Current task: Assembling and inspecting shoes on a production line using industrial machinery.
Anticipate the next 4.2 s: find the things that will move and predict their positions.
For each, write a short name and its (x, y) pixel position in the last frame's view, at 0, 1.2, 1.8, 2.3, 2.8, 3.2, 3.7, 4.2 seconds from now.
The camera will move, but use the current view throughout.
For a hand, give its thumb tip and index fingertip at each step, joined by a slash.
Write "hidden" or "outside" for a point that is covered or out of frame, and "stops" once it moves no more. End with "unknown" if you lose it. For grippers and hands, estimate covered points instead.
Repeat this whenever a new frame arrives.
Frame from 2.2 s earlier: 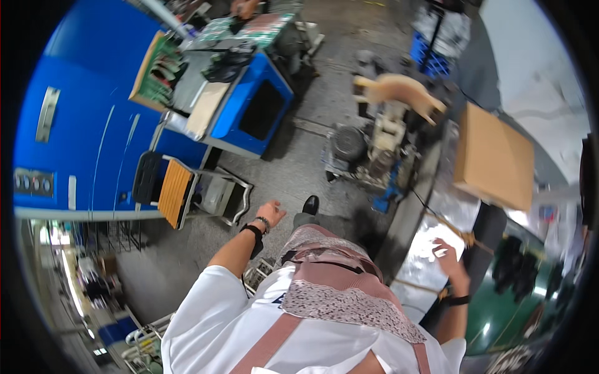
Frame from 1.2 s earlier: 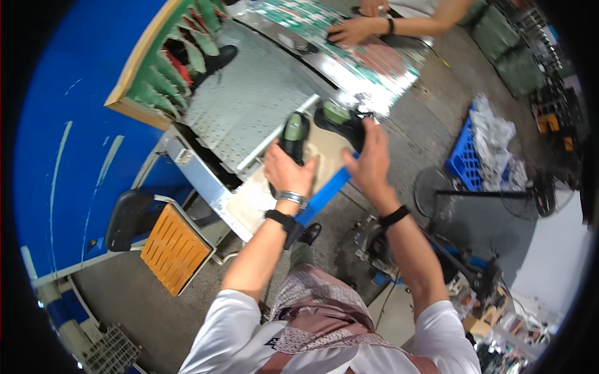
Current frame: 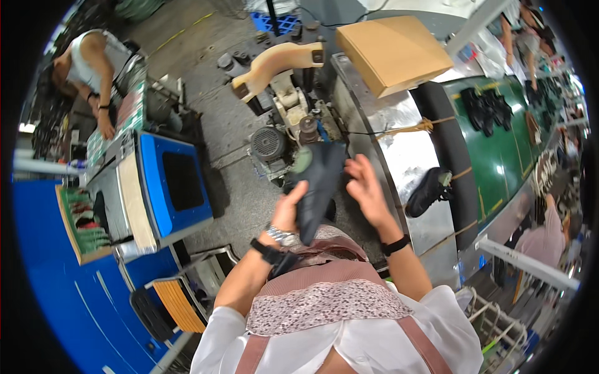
black lace-up shoe: (318, 187) (319, 117) (322, 128) (281, 224) (378, 163) (421, 156) stops
green plastic shoe last: (302, 161) hidden hidden (296, 149) (493, 246) outside hidden hidden
left hand: (301, 180)/(311, 183) (307, 119)/(333, 118) (301, 120)/(322, 118) (264, 206)/(257, 188) (365, 150)/(339, 130) (395, 158)/(398, 142) (377, 183)/(376, 165) (361, 194)/(352, 182)
right hand: (355, 181)/(369, 157) (302, 137)/(325, 116) (304, 147)/(333, 122) (306, 134)/(288, 140) (470, 249)/(473, 230) (504, 343)/(505, 344) (441, 210)/(459, 211) (431, 192)/(434, 184)

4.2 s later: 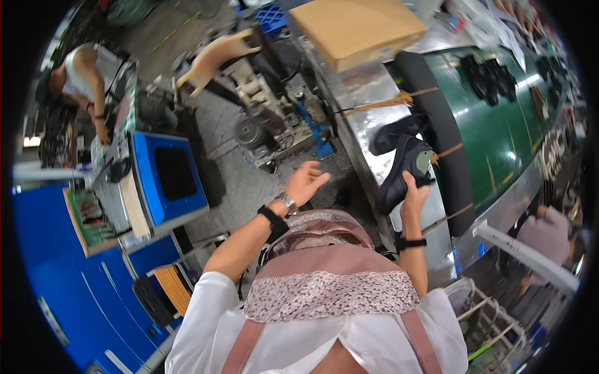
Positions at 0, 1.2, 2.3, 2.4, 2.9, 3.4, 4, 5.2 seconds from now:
black lace-up shoe: (402, 174) (303, 114) (295, 101) (294, 105) (265, 170) (319, 138) (394, 143) hidden
green plastic shoe last: (424, 162) hidden hidden hidden (245, 111) (341, 140) outside hidden
left hand: (325, 173)/(318, 162) (281, 117)/(307, 116) (269, 111)/(297, 97) (262, 112)/(296, 95) (236, 161)/(264, 154) (309, 164)/(302, 155) (409, 135)/(414, 114) (425, 290)/(430, 289)
right hand: (407, 170)/(412, 161) (272, 111)/(289, 84) (270, 115)/(283, 86) (271, 116)/(284, 84) (267, 146)/(273, 132) (325, 186)/(349, 115) (460, 351)/(456, 359) (242, 357)/(258, 349)

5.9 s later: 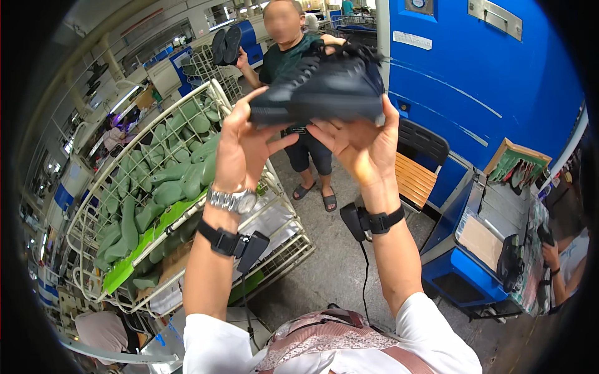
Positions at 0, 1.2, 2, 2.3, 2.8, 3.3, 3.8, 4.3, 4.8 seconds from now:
black shoe with yellow logo: (314, 96) outside outside outside outside outside outside outside outside
black shoe with yellow logo: (348, 61) outside (241, 371) stops
left hand: (241, 104)/(270, 90) outside outside outside outside outside outside outside outside
right hand: (388, 95)/(334, 90) outside outside outside outside outside outside outside outside

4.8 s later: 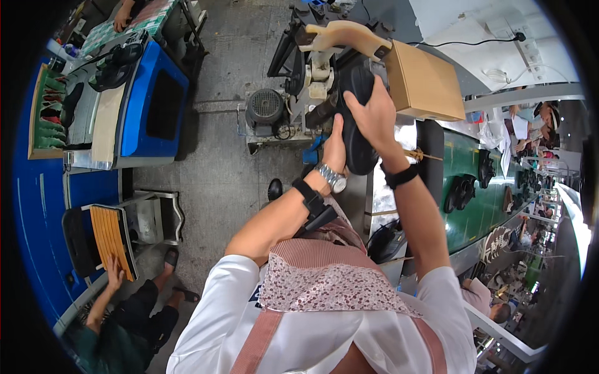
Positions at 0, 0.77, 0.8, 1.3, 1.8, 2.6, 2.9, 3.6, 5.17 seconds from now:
black shoe with yellow logo: (358, 117) (352, 124) (352, 125) (314, 163) (356, 190) (399, 219) (396, 234) (454, 197) (451, 194)
black shoe with yellow logo: (386, 241) (386, 241) (386, 241) (386, 241) (386, 241) (386, 241) (384, 248) (436, 191) (461, 182)
green plastic shoe last: hidden hidden hidden (346, 113) (390, 150) (390, 266) (391, 260) (436, 336) hidden
left hand: (338, 115)/(356, 121) (329, 120)/(346, 125) (328, 121)/(345, 126) (292, 161)/(302, 161) (320, 191)/(313, 177) (382, 224)/(403, 211) (385, 243)/(403, 242) (452, 190)/(451, 182) (360, 232)/(357, 217)
right hand: (349, 94)/(376, 75) (341, 114)/(365, 111) (340, 115)/(365, 111) (363, 156)/(353, 144) (369, 180)/(375, 153) (378, 264)/(382, 273) (379, 261)/(383, 270) (420, 341)/(429, 352) unknown

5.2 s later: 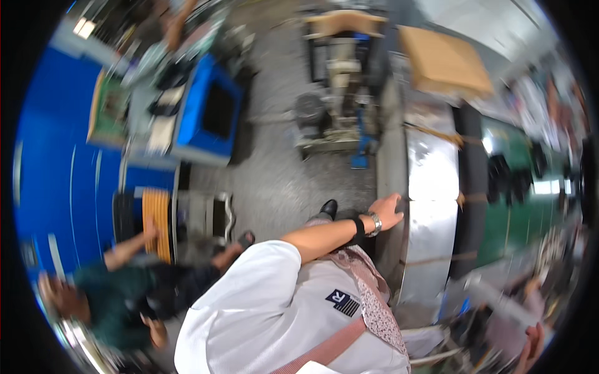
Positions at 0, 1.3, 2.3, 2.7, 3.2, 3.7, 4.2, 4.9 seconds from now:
black shoe with yellow logo: hidden (161, 201) (435, 160) (447, 154) (374, 90) (376, 91) (379, 91) (300, 150)
black lace-up shoe: hidden (192, 202) (398, 159) (419, 186) (437, 192) stops
green plastic shoe last: hidden (136, 239) (432, 117) (437, 120) hidden hidden hidden (341, 74)
left hand: (400, 214)/(396, 199) (171, 213)/(169, 211) (403, 164)/(405, 138) (422, 174)/(421, 167) (351, 81)/(375, 86) (352, 89)/(378, 89) (355, 92)/(379, 91) (302, 132)/(316, 140)

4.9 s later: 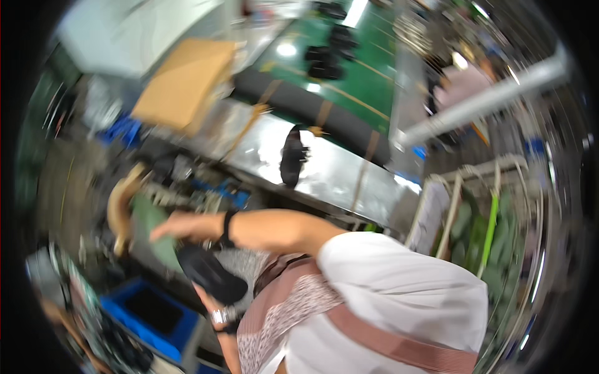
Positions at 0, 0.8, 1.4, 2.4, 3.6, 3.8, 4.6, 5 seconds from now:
black shoe with yellow logo: (212, 273) (281, 146) (288, 165) (289, 148) (289, 148) (288, 145) (315, 68) hidden
black lace-up shoe: (294, 156) (294, 156) (294, 156) (323, 163) (320, 171) (310, 174) (327, 54) hidden
left hand: (197, 277)/(207, 261) (318, 154)/(302, 138) (310, 150)/(319, 131) (324, 158)/(326, 151) (319, 165)/(321, 152) (310, 166)/(311, 155) (322, 49)/(321, 35) (268, 233)/(257, 229)
right hand: (157, 239)/(156, 239) (447, 243)/(447, 243) (408, 145)/(408, 143) (364, 149)/(361, 152) (378, 149)/(382, 146) (412, 146)/(416, 144) (401, 178)/(401, 176) (320, 171)/(317, 167)

